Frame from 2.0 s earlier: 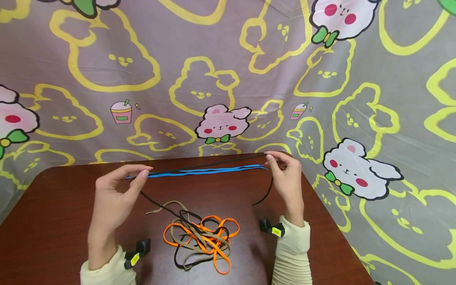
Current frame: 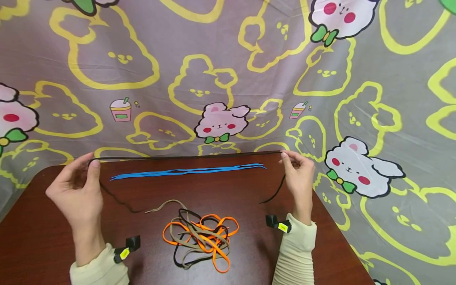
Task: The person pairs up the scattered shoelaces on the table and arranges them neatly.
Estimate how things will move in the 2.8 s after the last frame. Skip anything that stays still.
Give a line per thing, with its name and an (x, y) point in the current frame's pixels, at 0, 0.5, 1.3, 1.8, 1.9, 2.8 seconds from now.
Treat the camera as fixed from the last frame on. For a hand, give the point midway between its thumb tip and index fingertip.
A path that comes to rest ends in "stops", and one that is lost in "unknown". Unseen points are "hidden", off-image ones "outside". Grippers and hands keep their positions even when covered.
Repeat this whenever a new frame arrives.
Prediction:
black shoelace: (190, 156) (189, 156) (186, 159) (184, 157) (184, 158) (176, 171)
left hand: (93, 157) (86, 159) (75, 163) (67, 161) (61, 163) (29, 179)
right hand: (282, 152) (284, 153) (281, 152) (285, 151) (287, 151) (297, 157)

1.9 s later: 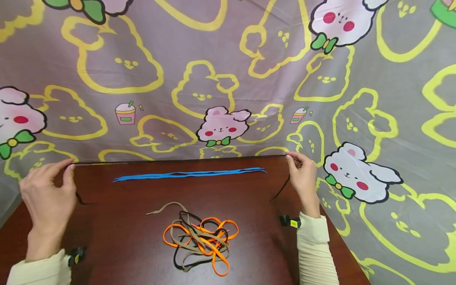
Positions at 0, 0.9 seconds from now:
black shoelace: (185, 161) (177, 173)
left hand: (68, 163) (36, 178)
right hand: (287, 155) (297, 161)

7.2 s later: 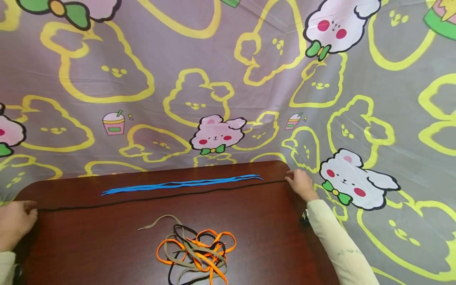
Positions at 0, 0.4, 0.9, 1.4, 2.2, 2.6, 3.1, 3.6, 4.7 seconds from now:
black shoelace: (171, 196) (171, 214) stops
black shoelace: (187, 253) (187, 253) (187, 253) (181, 237) (188, 227) (190, 222) (189, 213) (184, 205) (187, 197)
left hand: (30, 208) (98, 201) (165, 223) (169, 226) (189, 227) (186, 227) (177, 209) (153, 194) (122, 184)
right hand: (286, 176) (258, 176) (204, 210) (185, 243) (190, 229) (196, 226) (197, 226) (203, 226) (231, 218)

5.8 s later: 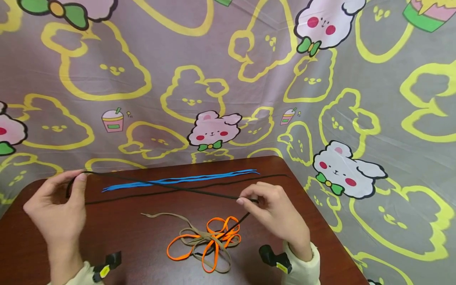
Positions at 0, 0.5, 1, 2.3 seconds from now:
black shoelace: (173, 188) (165, 186) (162, 188) (161, 183)
left hand: (80, 172) (64, 173) (51, 174) (28, 184)
right hand: (239, 203) (245, 201) (250, 203) (274, 188)

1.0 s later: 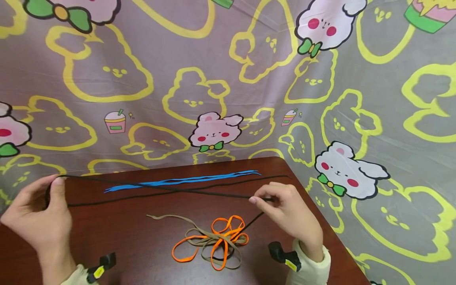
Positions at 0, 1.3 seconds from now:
left hand: (55, 175) (32, 185)
right hand: (252, 204) (276, 189)

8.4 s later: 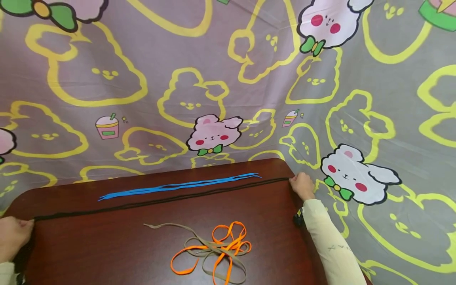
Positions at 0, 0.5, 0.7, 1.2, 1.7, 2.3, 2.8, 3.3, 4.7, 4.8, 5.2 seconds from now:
black shoelace: (167, 201) (165, 205) (165, 214) stops
orange shoelace: (224, 249) (224, 249) (224, 249) (224, 249) (224, 249) (217, 261) (212, 267) (215, 256) (206, 252) stops
right hand: (293, 182) (291, 180) (283, 178) (236, 199) (214, 234) (210, 253) (196, 252) (200, 223) (222, 205) (223, 205) (231, 201)

